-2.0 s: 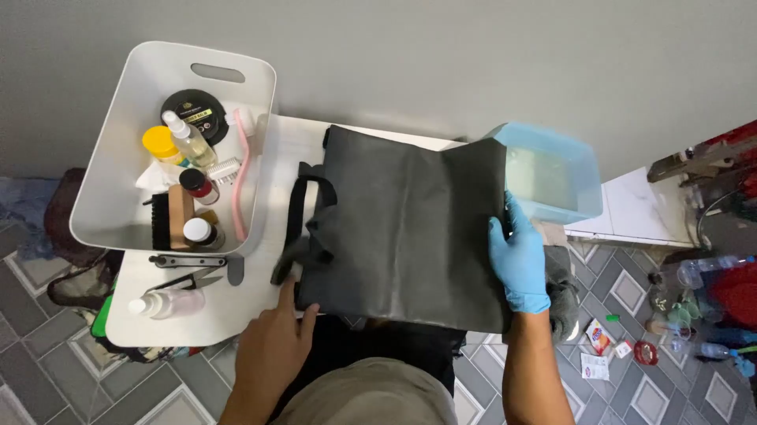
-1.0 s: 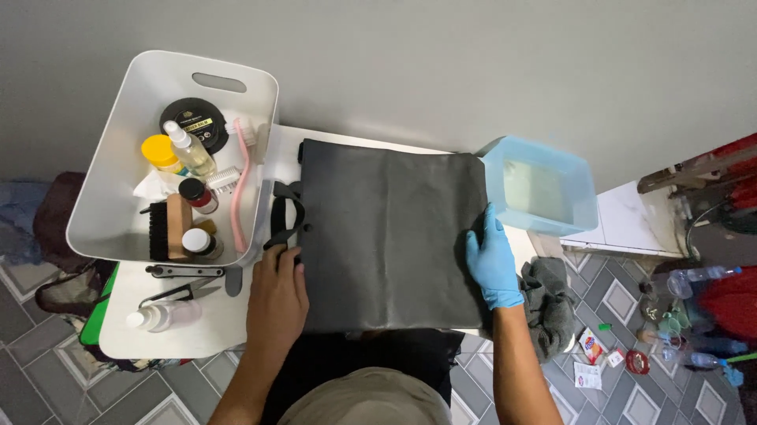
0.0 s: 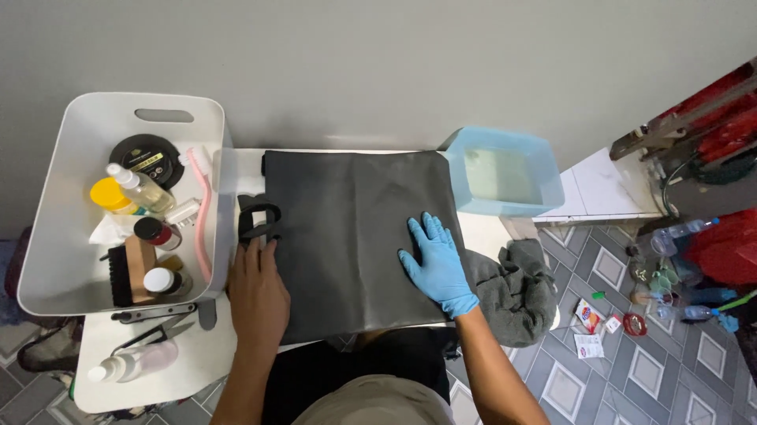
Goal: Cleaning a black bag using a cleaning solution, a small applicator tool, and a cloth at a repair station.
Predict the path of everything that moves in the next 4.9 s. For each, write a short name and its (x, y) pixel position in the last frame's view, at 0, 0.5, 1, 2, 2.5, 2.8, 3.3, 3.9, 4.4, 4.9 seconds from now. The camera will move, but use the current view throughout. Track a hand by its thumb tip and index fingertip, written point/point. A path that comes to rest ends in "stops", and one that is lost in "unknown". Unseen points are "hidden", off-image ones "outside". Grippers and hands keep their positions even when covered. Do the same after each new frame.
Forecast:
left hand: (273, 261)/(275, 240) (329, 291)/(318, 264) (309, 255)/(299, 232) (304, 252)/(287, 227) (307, 198)/(304, 170) (300, 196)/(295, 172) (305, 199)/(302, 177) (308, 195)/(310, 179) stops
right hand: (401, 254)/(410, 220) (402, 250)/(409, 219) (402, 250)/(409, 221) (396, 242)/(401, 212) (398, 242)/(402, 216) (409, 239)/(400, 224) (417, 241)/(414, 242) (496, 153)/(496, 147) (469, 159)/(472, 151) (471, 159)/(474, 152)

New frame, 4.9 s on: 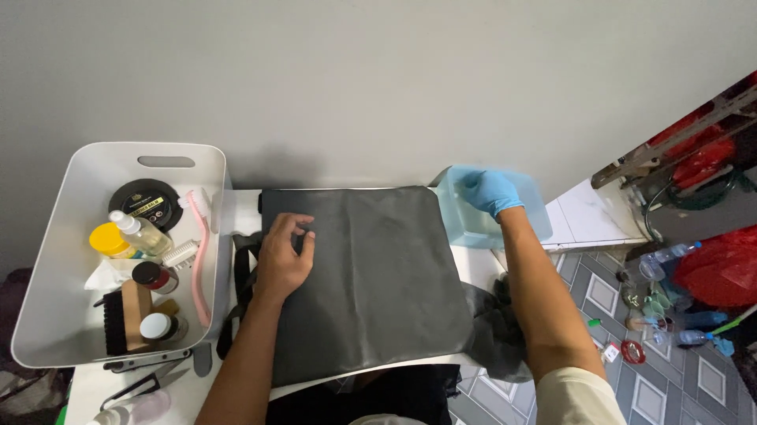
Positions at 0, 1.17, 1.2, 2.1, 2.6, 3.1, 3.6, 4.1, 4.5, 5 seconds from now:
small gray-bristled toothbrush: hidden (508, 199) (508, 199) (496, 181) (479, 200) (477, 211) (490, 200) (400, 250) (384, 254) (433, 218)
right hand: (461, 193)/(464, 187) (498, 194)/(498, 205) (498, 193)/(497, 206) (496, 188)/(487, 183) (487, 209)/(484, 202) (481, 213)/(484, 214) (498, 211)/(495, 205) (409, 266)/(398, 251) (394, 266)/(382, 252) (438, 232)/(433, 218)

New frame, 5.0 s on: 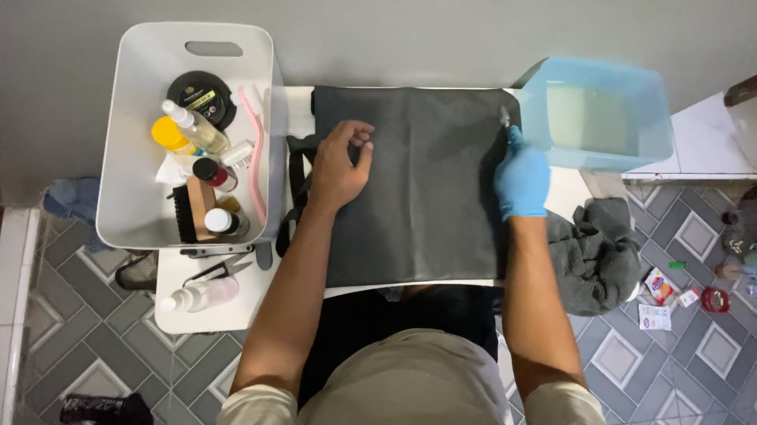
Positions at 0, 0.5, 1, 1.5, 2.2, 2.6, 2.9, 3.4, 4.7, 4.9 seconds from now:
small gray-bristled toothbrush: (509, 129) (458, 125) (471, 120) (490, 109) (491, 169) (512, 148) (514, 137) (508, 148) (458, 138) (481, 129)
right hand: (513, 146)/(509, 128) (467, 146)/(456, 125) (474, 145)/(470, 119) (490, 139)/(488, 110) (495, 190)/(486, 171) (518, 167)/(511, 155) (509, 156)/(510, 135) (514, 166)/(506, 153) (469, 155)/(455, 158) (474, 146)/(455, 151)

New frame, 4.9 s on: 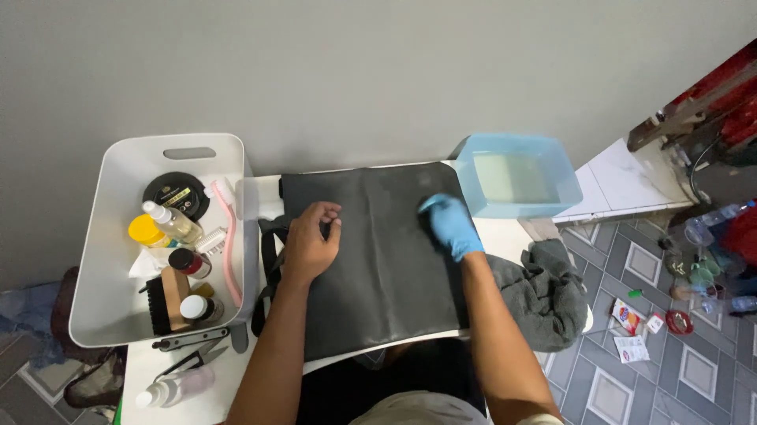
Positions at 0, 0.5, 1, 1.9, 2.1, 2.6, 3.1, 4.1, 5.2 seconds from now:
small gray-bristled toothbrush: (431, 192) (444, 180) (424, 209) (451, 241) (475, 229) (437, 246) (444, 212) (440, 226) (465, 253)
right hand: (427, 208)/(412, 213) (440, 194)/(430, 193) (432, 222)/(421, 226) (466, 256)/(455, 250) (490, 251)/(481, 236) (451, 261)/(435, 246) (454, 234)/(444, 214) (452, 249)/(439, 229) (473, 267)/(463, 252)

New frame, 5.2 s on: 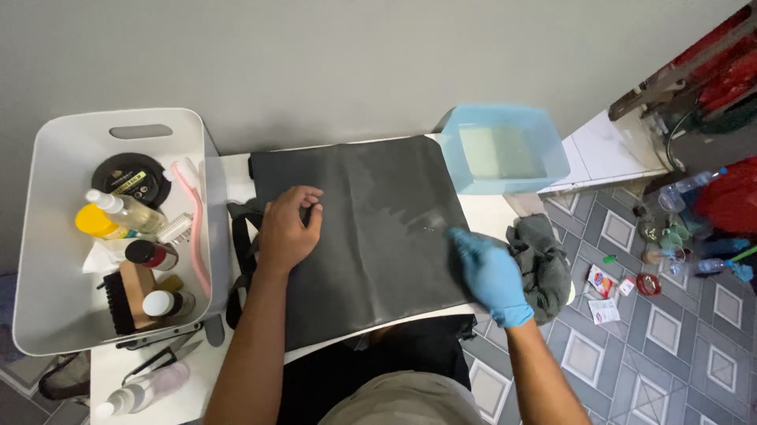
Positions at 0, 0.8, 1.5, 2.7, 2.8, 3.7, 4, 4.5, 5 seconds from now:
small gray-bristled toothbrush: (450, 231) (452, 226) (429, 243) (447, 279) (461, 272) (484, 276) (513, 169) (504, 163) (437, 309)
right hand: (458, 246)/(448, 231) (463, 248)/(452, 227) (444, 259)/(426, 243) (465, 299)/(449, 280) (474, 290)/(465, 273) (505, 301)/(488, 273) (528, 181)/(520, 173) (515, 182)/(511, 169) (460, 333)/(443, 310)

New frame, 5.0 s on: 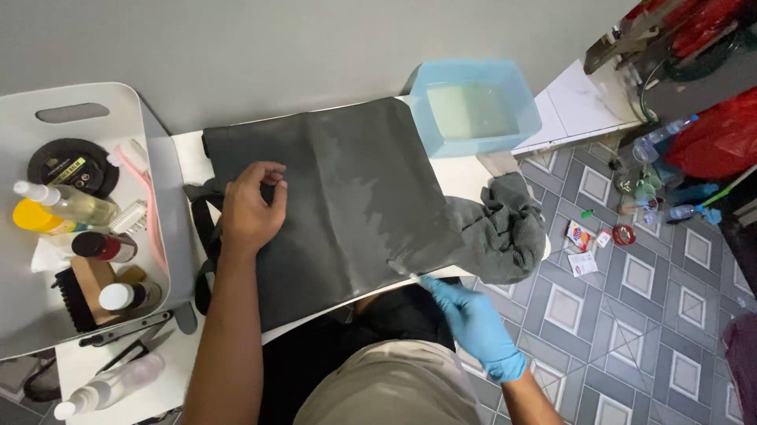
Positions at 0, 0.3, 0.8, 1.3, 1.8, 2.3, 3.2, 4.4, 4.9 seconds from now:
small gray-bristled toothbrush: (415, 276) (408, 272) (462, 253) (466, 263) (412, 267) (451, 234) (495, 259) (423, 233) (407, 235)
right hand: (439, 298)/(420, 277) (426, 288)/(413, 274) (473, 278)/(468, 257) (479, 288)/(473, 266) (434, 285)/(420, 268) (460, 259)/(449, 236) (505, 289)/(507, 266) (439, 246)/(423, 233) (427, 227)/(411, 218)

